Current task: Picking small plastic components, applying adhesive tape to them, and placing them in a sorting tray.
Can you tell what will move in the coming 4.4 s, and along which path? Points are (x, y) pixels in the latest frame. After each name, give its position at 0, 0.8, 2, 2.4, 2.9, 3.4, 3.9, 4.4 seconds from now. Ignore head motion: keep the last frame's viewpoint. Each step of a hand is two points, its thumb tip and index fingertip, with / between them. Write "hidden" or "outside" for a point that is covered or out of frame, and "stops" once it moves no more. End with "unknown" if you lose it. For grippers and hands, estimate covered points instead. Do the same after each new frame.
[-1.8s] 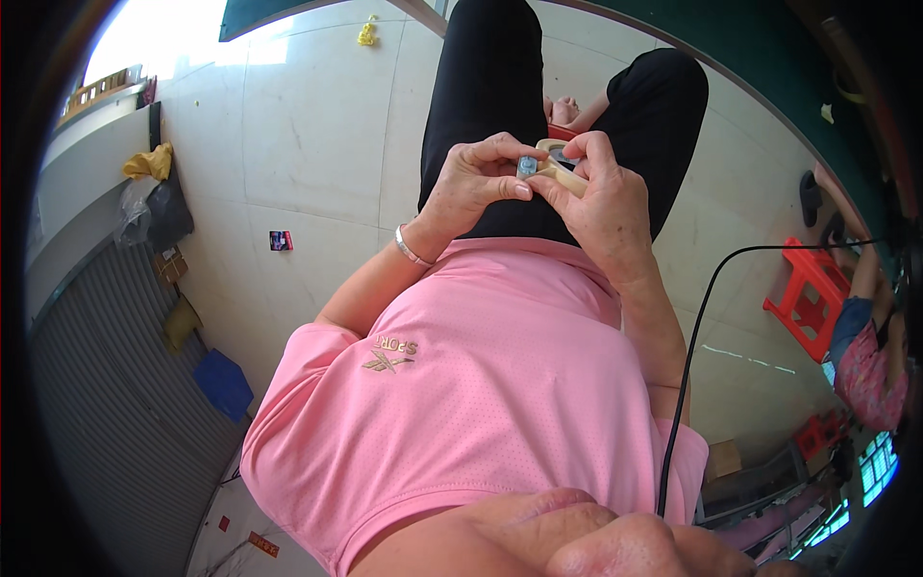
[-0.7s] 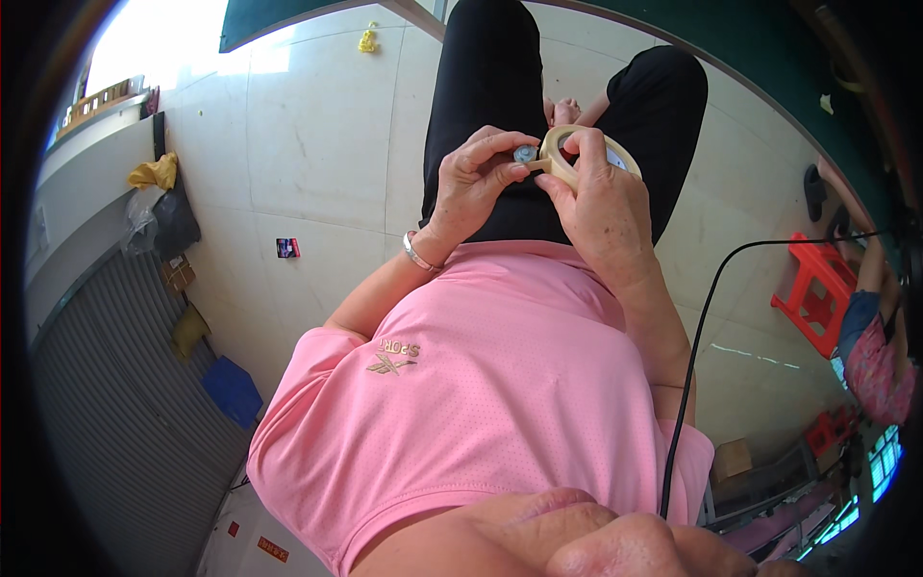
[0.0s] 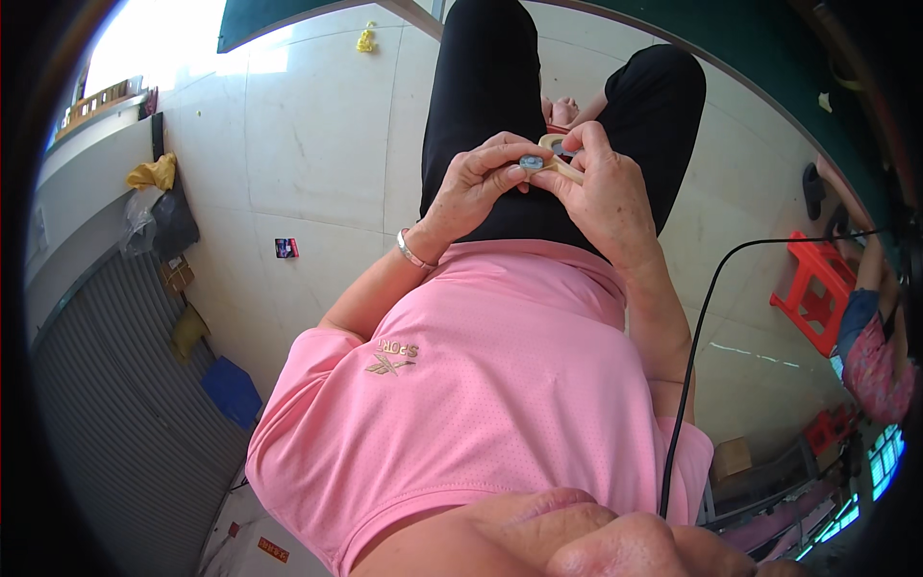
roll of beige masking tape: (562, 157) (570, 165) (574, 167) (569, 162) (565, 160) (568, 165) (572, 177) (574, 161)
small grey plastic component: (529, 164) (538, 163) (535, 163) (534, 170) (537, 183) (540, 174) (534, 172) (535, 163)
left hand: (532, 175)/(548, 155) (531, 165)/(543, 151) (528, 165)/(538, 152) (529, 172)/(544, 161) (535, 189)/(547, 172) (532, 191)/(537, 167) (540, 197)/(534, 166) (539, 178)/(539, 157)
right hand: (536, 168)/(570, 145) (547, 181)/(577, 152) (552, 183)/(584, 142) (546, 178)/(579, 143) (544, 188)/(581, 161) (543, 182)/(586, 159) (555, 196)/(580, 165) (553, 178)/(586, 155)

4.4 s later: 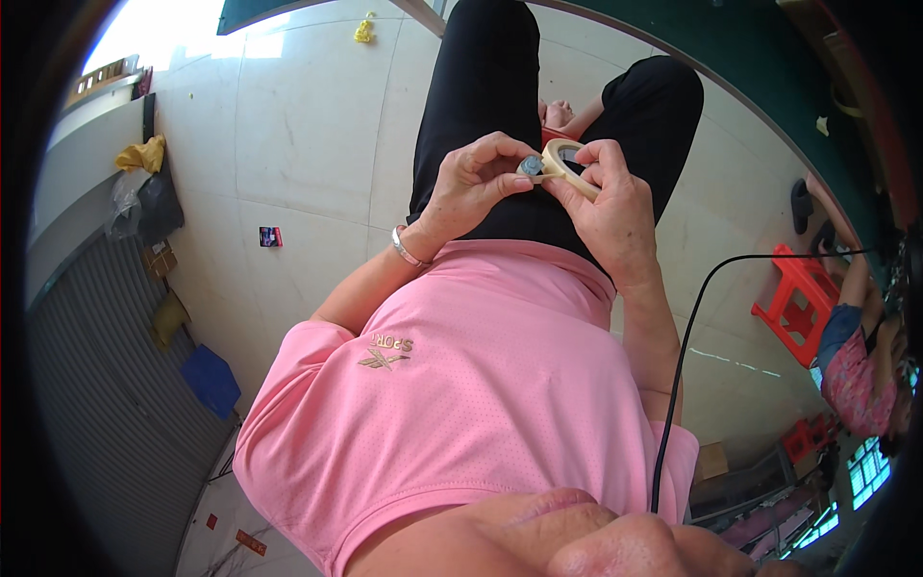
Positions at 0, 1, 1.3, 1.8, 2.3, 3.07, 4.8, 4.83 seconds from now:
roll of beige masking tape: (570, 167) (563, 167) (562, 173) (562, 173) (557, 173) (556, 186) (551, 179) (551, 178)
small grey plastic component: (531, 167) (525, 165) (522, 168) (522, 178) stops
left hand: (534, 182)/(535, 161) (529, 182)/(534, 156) (522, 178)/(526, 156) (516, 184)/(533, 169) (511, 192)/(530, 181) (524, 182)/(532, 165) (510, 165)/(532, 159) (509, 163)/(532, 158)
right hand: (548, 183)/(582, 162) (535, 174)/(574, 160) (539, 190)/(571, 156) (541, 189)/(574, 161) (533, 191)/(569, 162) (534, 189)/(543, 175) (549, 181)/(550, 187) (550, 182)/(551, 188)

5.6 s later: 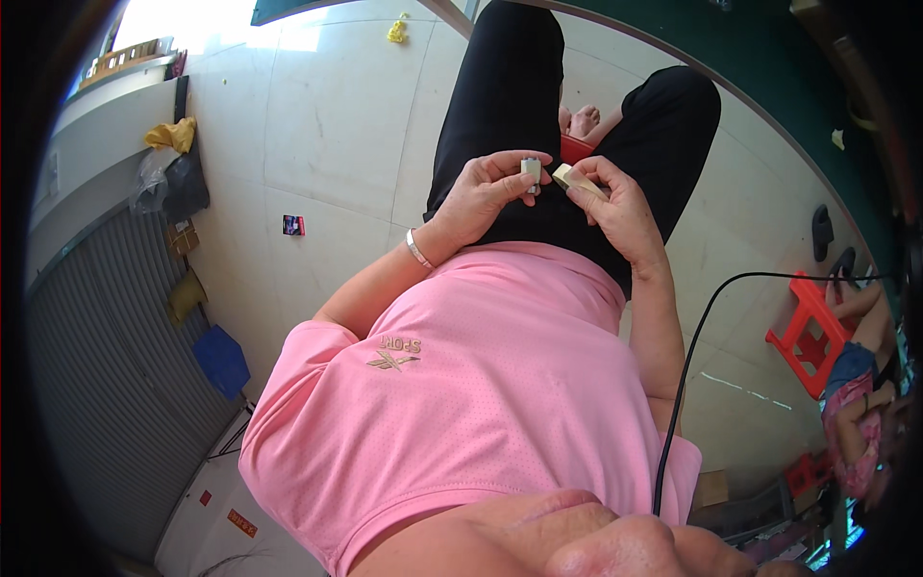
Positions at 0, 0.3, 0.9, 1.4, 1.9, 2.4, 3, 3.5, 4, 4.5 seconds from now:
small grey plastic component: (531, 173) (535, 168) outside outside stops
left hand: (535, 179)/(551, 158) (544, 179)/(557, 154) outside outside outside (572, 193)/(586, 166) (572, 185)/(581, 174) (565, 166)/(558, 160) (562, 166)/(553, 164) (569, 159)/(562, 154)
right hand: (570, 188)/(573, 179) (571, 186)/(574, 175) (574, 188)/(576, 179) (573, 184)/(576, 179) (569, 185)/(571, 174) (572, 182)/(572, 180) (573, 187)/(589, 143) (579, 185)/(591, 160) (572, 178)/(576, 166) (583, 177)/(589, 162)

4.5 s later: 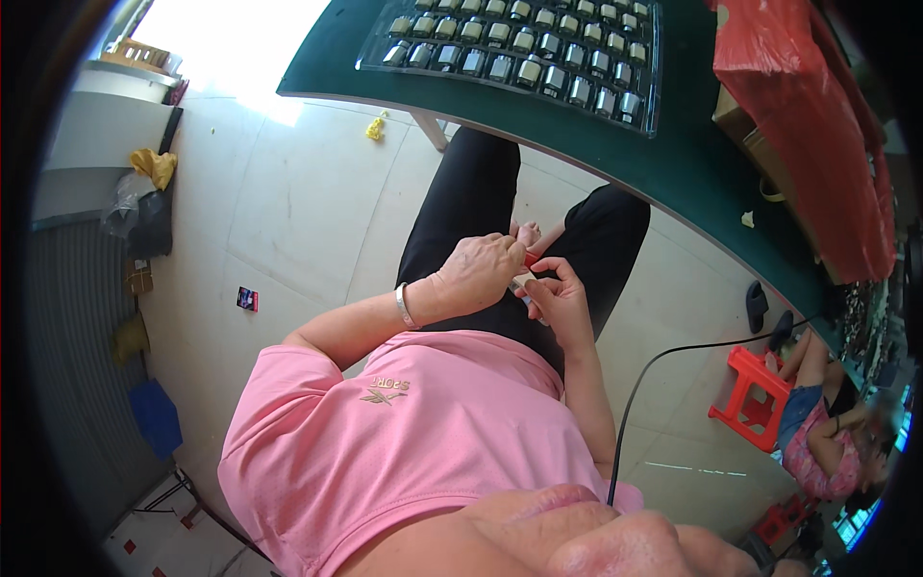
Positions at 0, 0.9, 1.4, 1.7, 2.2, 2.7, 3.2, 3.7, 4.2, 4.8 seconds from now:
small grey plastic component: (500, 68) (498, 193) (496, 245) (501, 263) (503, 269) (504, 273) stops
left hand: (519, 266)/(513, 262) (564, 45)/(558, 37) (492, 239)/(507, 226) (495, 262)/(510, 246) (498, 266)/(510, 249) (498, 269)/(511, 257) (500, 273)/(515, 259) stops
right hand: (528, 281)/(533, 269) (530, 287)/(539, 272) (525, 286)/(524, 276) (529, 277)/(529, 277) (515, 275)/(520, 286) unknown

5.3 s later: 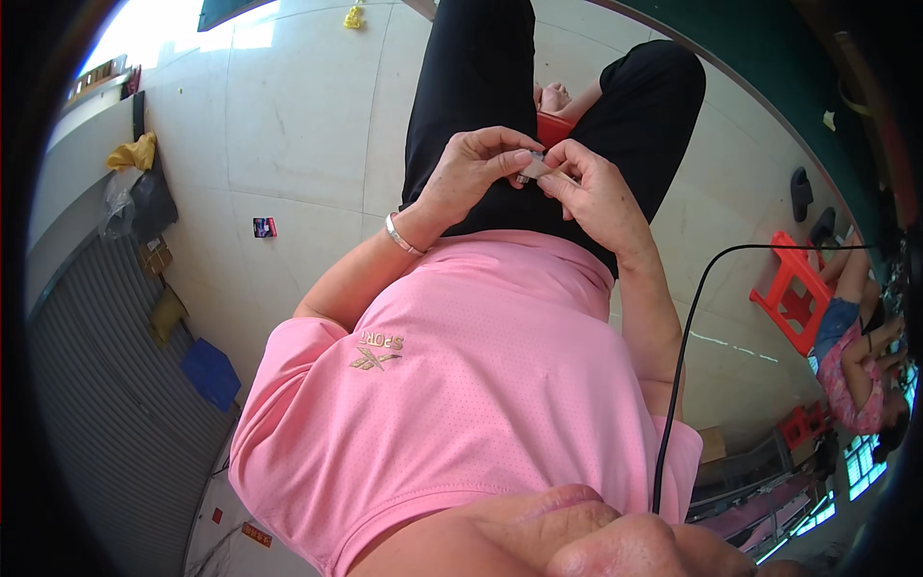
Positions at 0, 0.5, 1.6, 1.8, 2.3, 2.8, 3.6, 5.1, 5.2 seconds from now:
left hand: (532, 160)/(540, 150) (541, 185)/(548, 154) (534, 170)/(553, 147) (533, 171)/(552, 147) (536, 171)/(553, 146) (538, 171)/(553, 147) (543, 168)/(548, 157) (529, 162)/(530, 156) (523, 163)/(530, 156)
right hand: (540, 174)/(550, 176) (547, 169)/(558, 175) (552, 164)/(561, 176) (552, 164)/(561, 177) (552, 162)/(560, 174) (548, 161)/(561, 175) (548, 175)/(557, 175) (539, 166)/(565, 161) (535, 168)/(566, 160)

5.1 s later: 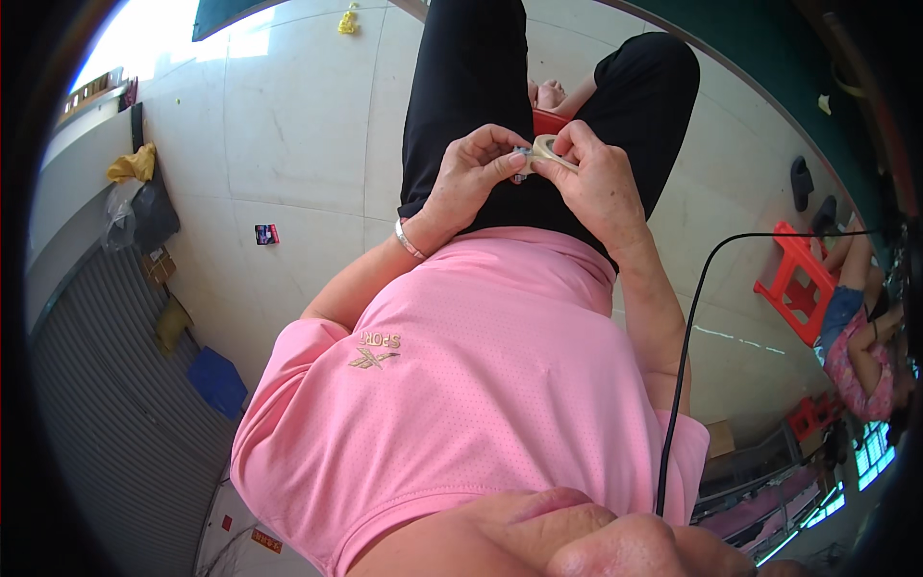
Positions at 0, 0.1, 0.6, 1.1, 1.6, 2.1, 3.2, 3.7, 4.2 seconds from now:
roll of beige masking tape: (552, 153) (550, 151) (558, 161) (562, 172) (562, 162) (557, 146) (561, 155) stops
right hand: (537, 160)/(562, 154) (532, 162)/(564, 153) (526, 171)/(567, 160) (543, 185)/(566, 166) (542, 174)/(567, 161) (539, 159)/(569, 148) (540, 165)/(571, 152) (538, 166)/(567, 158) (531, 160)/(566, 155)

